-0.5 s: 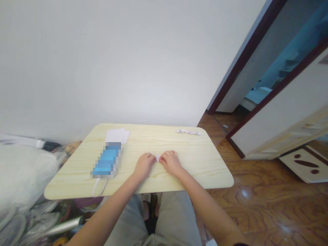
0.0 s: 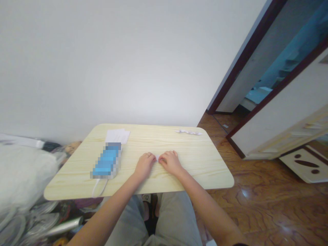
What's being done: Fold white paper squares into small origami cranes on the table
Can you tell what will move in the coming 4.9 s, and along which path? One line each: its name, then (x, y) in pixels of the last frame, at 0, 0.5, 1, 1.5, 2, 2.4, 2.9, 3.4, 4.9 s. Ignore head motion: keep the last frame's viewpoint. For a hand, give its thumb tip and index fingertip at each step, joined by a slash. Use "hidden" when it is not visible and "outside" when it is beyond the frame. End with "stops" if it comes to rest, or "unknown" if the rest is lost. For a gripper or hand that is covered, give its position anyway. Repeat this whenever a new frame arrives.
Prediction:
right hand: (160, 161)/(159, 160) (161, 158)/(162, 160) (161, 158)/(162, 159) (165, 158)/(164, 154) (159, 170)/(156, 164) (165, 162)/(163, 159) (159, 163)/(158, 162) (159, 160)/(160, 161) (166, 157)/(164, 154)

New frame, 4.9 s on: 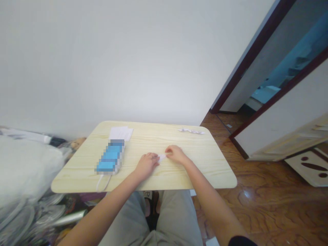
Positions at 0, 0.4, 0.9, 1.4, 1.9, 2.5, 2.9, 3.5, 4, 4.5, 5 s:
left hand: (158, 163)/(161, 159) (156, 155)/(156, 158) (155, 154)/(157, 151) (158, 159)/(159, 158) (157, 157)/(158, 158) (159, 156)/(158, 158) (159, 156)/(158, 157) (158, 156)/(155, 152) (159, 158)/(163, 157) (156, 162)/(159, 157) (159, 162)/(162, 163)
right hand: (168, 156)/(167, 153) (164, 157)/(162, 156) (162, 154)/(163, 156) (164, 156)/(163, 157) (163, 157)/(164, 157) (163, 155)/(164, 157) (164, 155)/(164, 157) (162, 155)/(166, 153) (161, 155)/(165, 152) (164, 166)/(163, 161) (167, 159)/(164, 157)

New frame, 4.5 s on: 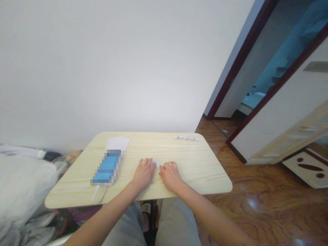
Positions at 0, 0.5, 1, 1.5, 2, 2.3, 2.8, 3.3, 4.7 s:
left hand: (152, 170)/(156, 165) (156, 170)/(158, 171) (153, 169)/(157, 169) (155, 169)/(155, 170) (154, 167)/(153, 169) (153, 167)/(152, 167) (155, 175)/(158, 167) (156, 177)/(158, 167) (157, 169)/(158, 169)
right hand: (160, 173)/(160, 169) (163, 166)/(160, 165) (158, 170)/(158, 168) (158, 167)/(159, 168) (159, 166)/(159, 167) (158, 166)/(160, 167) (159, 165)/(161, 164) (164, 165)/(165, 162) (162, 174)/(161, 164)

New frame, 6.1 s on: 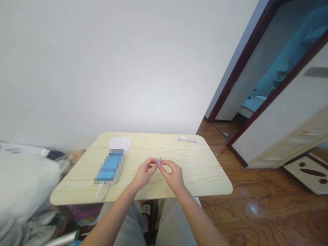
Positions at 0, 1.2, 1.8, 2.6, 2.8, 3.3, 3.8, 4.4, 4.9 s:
small folded white paper: (159, 162) (160, 183) (160, 183) (158, 175) (156, 172) (154, 169) stops
left hand: (158, 164)/(159, 164) (155, 179)/(159, 181) (156, 181)/(160, 182) (156, 177)/(158, 175) (155, 175)/(157, 175) (154, 172)/(155, 172) (155, 172)/(157, 172) (155, 169)/(155, 173) (155, 165)/(155, 167)
right hand: (161, 167)/(160, 164) (162, 183)/(163, 183) (163, 184)/(163, 183) (163, 176)/(161, 176) (162, 173)/(161, 173) (157, 174)/(157, 173) (159, 171)/(159, 167) (157, 174)/(156, 174) (156, 173)/(156, 177)

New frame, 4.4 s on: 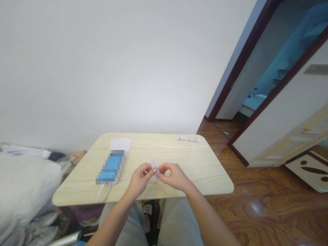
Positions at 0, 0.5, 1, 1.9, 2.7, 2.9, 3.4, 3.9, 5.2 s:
left hand: (156, 169)/(156, 173) (156, 165)/(156, 167) (156, 167)/(155, 165) (158, 170)/(158, 170) (156, 170)/(156, 169) (156, 172)/(157, 170) (156, 171)/(156, 172) stops
right hand: (158, 174)/(157, 174) (157, 173)/(157, 176) (158, 168)/(159, 171) (160, 167)/(160, 166) (159, 169)/(156, 171) (160, 169)/(156, 172) (160, 170)/(156, 174) (157, 170)/(156, 169) (155, 174)/(155, 171)

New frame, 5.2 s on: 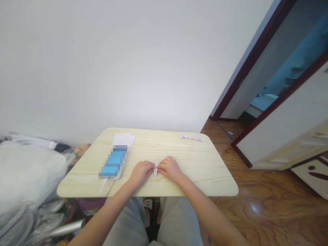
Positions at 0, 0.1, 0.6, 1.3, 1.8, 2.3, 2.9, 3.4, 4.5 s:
small folded white paper: (156, 168) (156, 168) (155, 164) (157, 163) stops
left hand: (154, 170)/(157, 169) (155, 171)/(157, 169) (155, 166)/(155, 168) (155, 165)/(156, 165) (155, 165)/(153, 164) (157, 163)/(157, 161) (155, 163)/(156, 162) (156, 164)/(156, 163) (157, 164)/(155, 160)
right hand: (157, 171)/(157, 169) (158, 170)/(158, 169) (158, 165)/(159, 166) (158, 164)/(160, 164) (158, 167)/(158, 166) (157, 164)/(158, 161) (158, 165)/(158, 161) (157, 167)/(159, 162) (161, 165)/(164, 159)

